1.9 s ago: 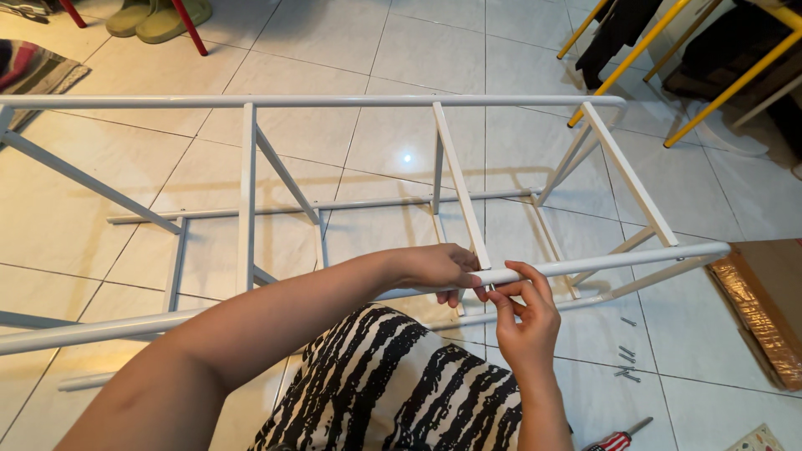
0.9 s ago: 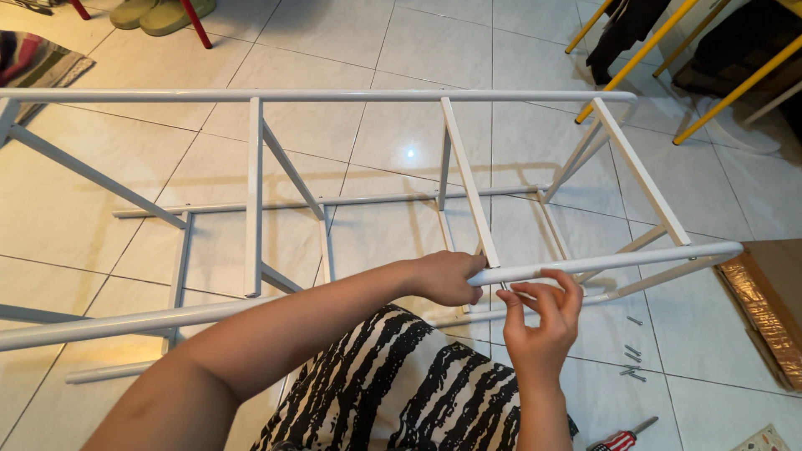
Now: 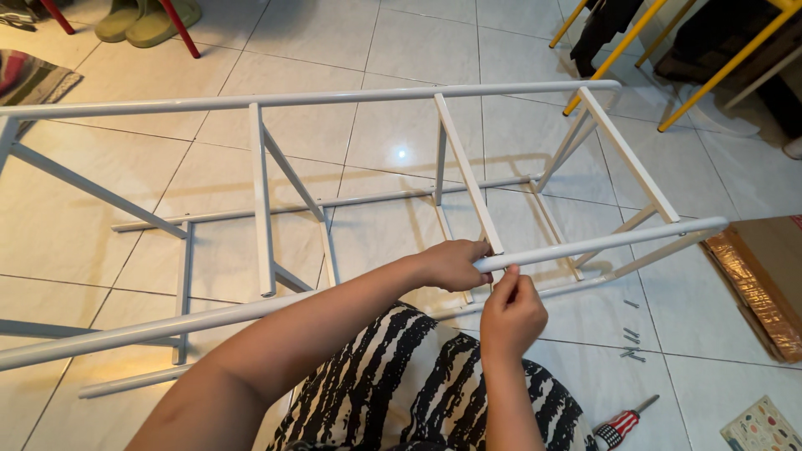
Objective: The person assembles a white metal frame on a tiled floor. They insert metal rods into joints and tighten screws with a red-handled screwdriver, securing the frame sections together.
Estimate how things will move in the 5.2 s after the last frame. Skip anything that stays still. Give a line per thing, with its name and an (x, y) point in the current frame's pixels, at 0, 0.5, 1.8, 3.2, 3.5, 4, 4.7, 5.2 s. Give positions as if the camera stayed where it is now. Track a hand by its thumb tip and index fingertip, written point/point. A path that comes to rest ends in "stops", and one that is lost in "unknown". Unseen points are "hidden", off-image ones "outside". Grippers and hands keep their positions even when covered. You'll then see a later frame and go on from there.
red-handled screwdriver: (624, 422) (624, 422) (541, 362) (532, 350) (522, 346) (536, 345) (531, 337) (527, 333)
small metal screw: (506, 269) (500, 268) (500, 268) (496, 265) (495, 262) (495, 262) (496, 255) (496, 251)
left hand: (489, 282)/(489, 267) (476, 276)/(488, 257) (466, 270)/(470, 254) (470, 267)/(476, 250) (472, 265)/(480, 248) (472, 264)/(481, 248) (473, 258)/(480, 242) (473, 255)/(479, 238)
right hand: (511, 265)/(501, 290) (576, 341)/(586, 351) (534, 380)/(558, 363) (529, 383)/(554, 371) (541, 377)/(545, 369) (538, 383)/(568, 370) (551, 386)/(557, 363) (578, 366)/(559, 352)

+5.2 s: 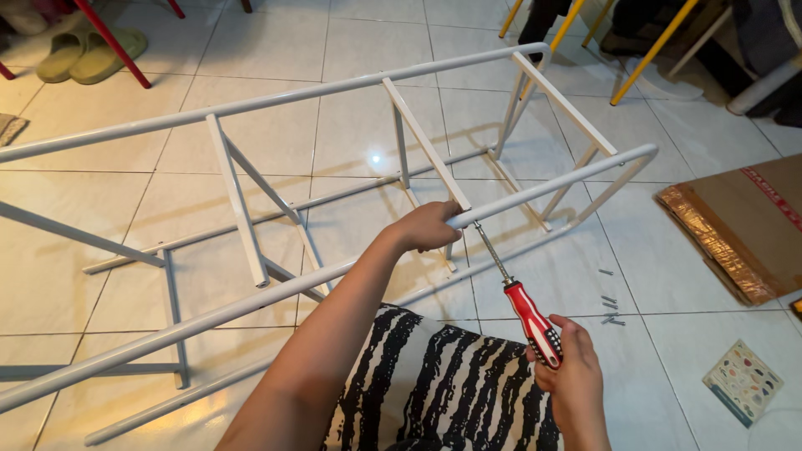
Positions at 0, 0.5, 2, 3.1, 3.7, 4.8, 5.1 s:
red-handled screwdriver: (519, 298) (534, 291) (539, 288) (528, 297) (534, 295) (526, 293) (527, 291)
right hand: (570, 320)/(552, 313) (579, 334)/(562, 333) (580, 333)/(587, 317) (584, 325)/(553, 349) (554, 338)/(579, 324) (561, 333)/(568, 326) (556, 336)/(561, 323)

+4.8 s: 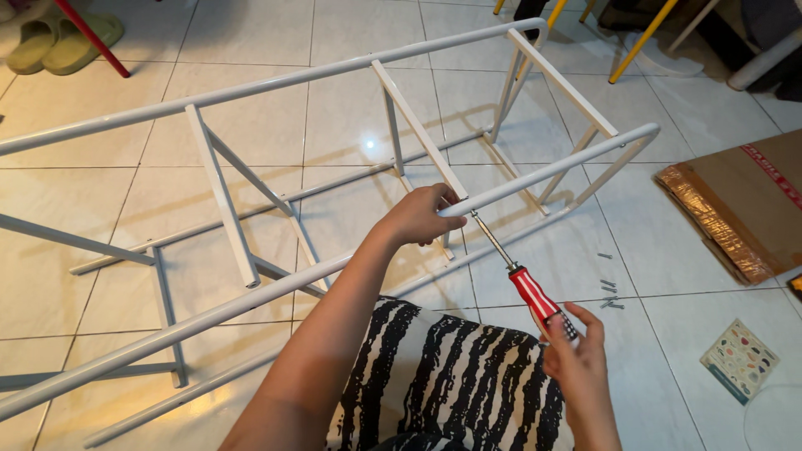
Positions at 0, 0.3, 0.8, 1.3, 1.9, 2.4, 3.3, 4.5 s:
left hand: (463, 224)/(453, 207) (463, 223)/(450, 205) (464, 222)/(451, 202) (460, 222)/(446, 200) (456, 225)/(441, 184) stops
right hand: (560, 322)/(567, 314) (554, 325)/(560, 311) (534, 327)/(560, 307) (575, 308)/(559, 313) (565, 309)/(532, 323) (570, 307)/(559, 313) (554, 312)/(556, 318) (586, 316)/(564, 326)

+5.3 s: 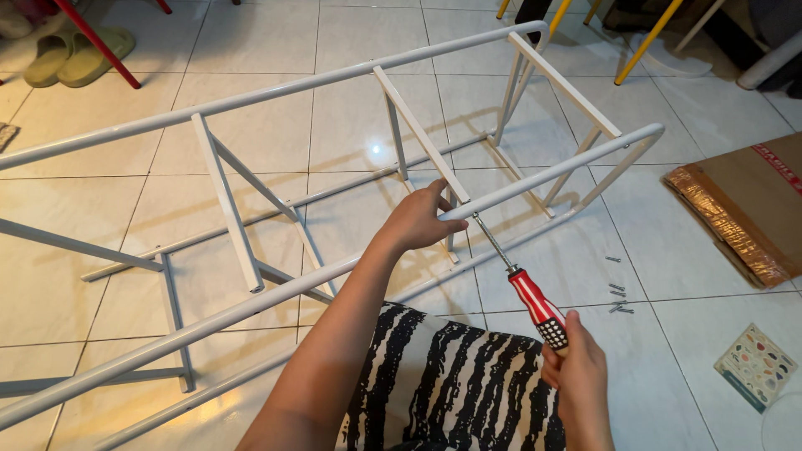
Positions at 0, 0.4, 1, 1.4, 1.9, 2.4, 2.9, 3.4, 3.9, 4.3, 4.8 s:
left hand: (464, 228)/(445, 179) (464, 228)/(446, 180) (464, 228)/(447, 181) (465, 227)/(445, 178) (463, 226)/(443, 178) (463, 227)/(444, 180) (463, 229)/(447, 182) (452, 221)/(458, 189) (451, 218)/(460, 190) (456, 213)/(461, 174) (470, 214)/(455, 172)
right hand: (574, 311)/(551, 329) (547, 327)/(574, 307) (557, 324)/(582, 302) (592, 308)/(570, 313) (578, 307)/(568, 307) (560, 324)/(572, 309) (543, 323)/(574, 305) (548, 320)/(564, 305) (562, 311)/(526, 317) (552, 305)/(524, 317) (524, 292)/(523, 300)

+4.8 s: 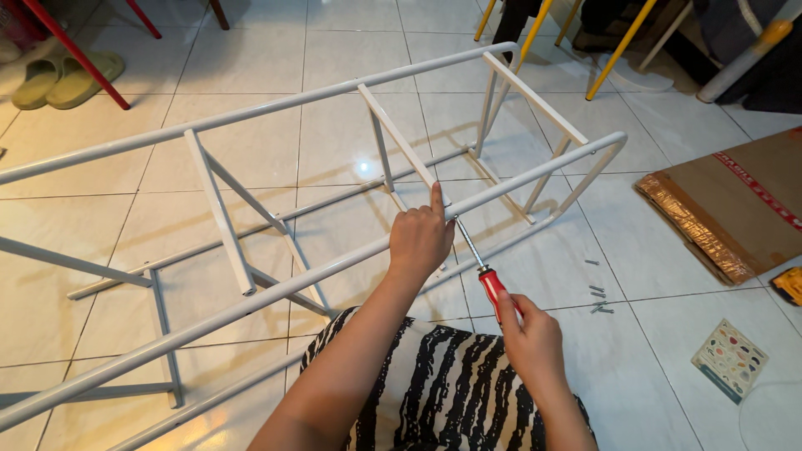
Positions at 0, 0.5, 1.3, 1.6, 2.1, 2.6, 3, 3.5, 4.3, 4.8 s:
white metal rack frame: (316, 197) (318, 196) (345, 201) (345, 201) (349, 199) (339, 199) (312, 218) (317, 223) (390, 190) (419, 185)
red-handled screwdriver: (493, 283) (513, 290) (683, 348) (645, 317) (625, 310) (587, 273) (480, 227) (393, 255) (504, 188) (490, 240)
small metal screw: (456, 218) (558, 178) stops
left hand: (451, 224)/(435, 184) (441, 224)/(437, 183) (515, 290)/(517, 262) (512, 292)/(514, 269) (477, 288)/(477, 269) (464, 281)/(471, 265) (330, 295)/(331, 280) (277, 312)/(230, 261) (392, 255)/(393, 235) (414, 264)/(426, 215)
right hand: (503, 296)/(504, 304) (523, 302)/(524, 312) (652, 346)/(658, 348) (621, 314)/(626, 322) (607, 312)/(618, 320) (568, 279)/(570, 273) (464, 246)/(460, 234) (405, 284)/(384, 239) (493, 208)/(495, 185) (470, 249)/(471, 240)

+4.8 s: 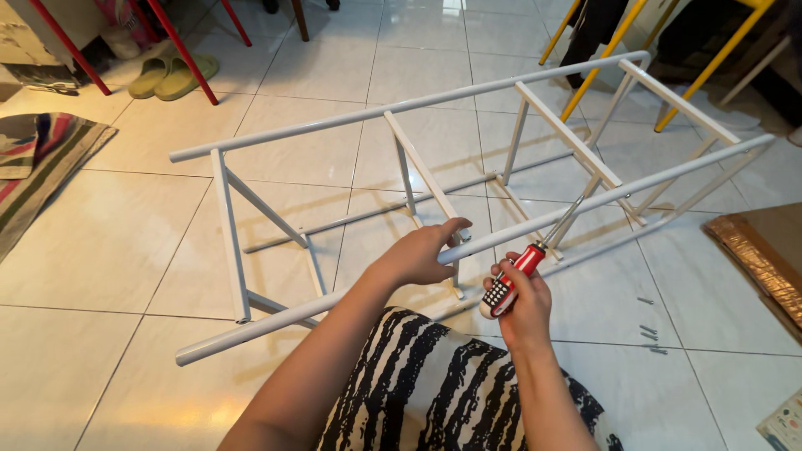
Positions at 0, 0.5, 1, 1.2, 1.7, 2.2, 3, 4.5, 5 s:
white metal rack frame: (464, 194) (463, 195) (463, 193) (463, 196) (461, 196) (458, 197) (456, 198) (429, 191) (434, 194)
red-handled screwdriver: (530, 258) (523, 282) (509, 287) (512, 282) (507, 288) (503, 280) (509, 291) (497, 289) (501, 302)
left hand: (449, 273)/(467, 226) (452, 263)/(466, 230) (464, 263)/(461, 250) (463, 267)/(462, 253) (462, 268)/(460, 256) (456, 232)/(471, 219) (441, 287)/(464, 249) (442, 284)/(460, 262) (437, 278)/(464, 259)
right hand: (507, 264)/(509, 256) (485, 268)/(492, 267) (475, 263)/(482, 267) (475, 260)/(481, 262) (483, 268)/(472, 260) (481, 265)/(472, 263) (484, 271)/(477, 266) (471, 270)/(466, 277) (484, 290)/(479, 295)

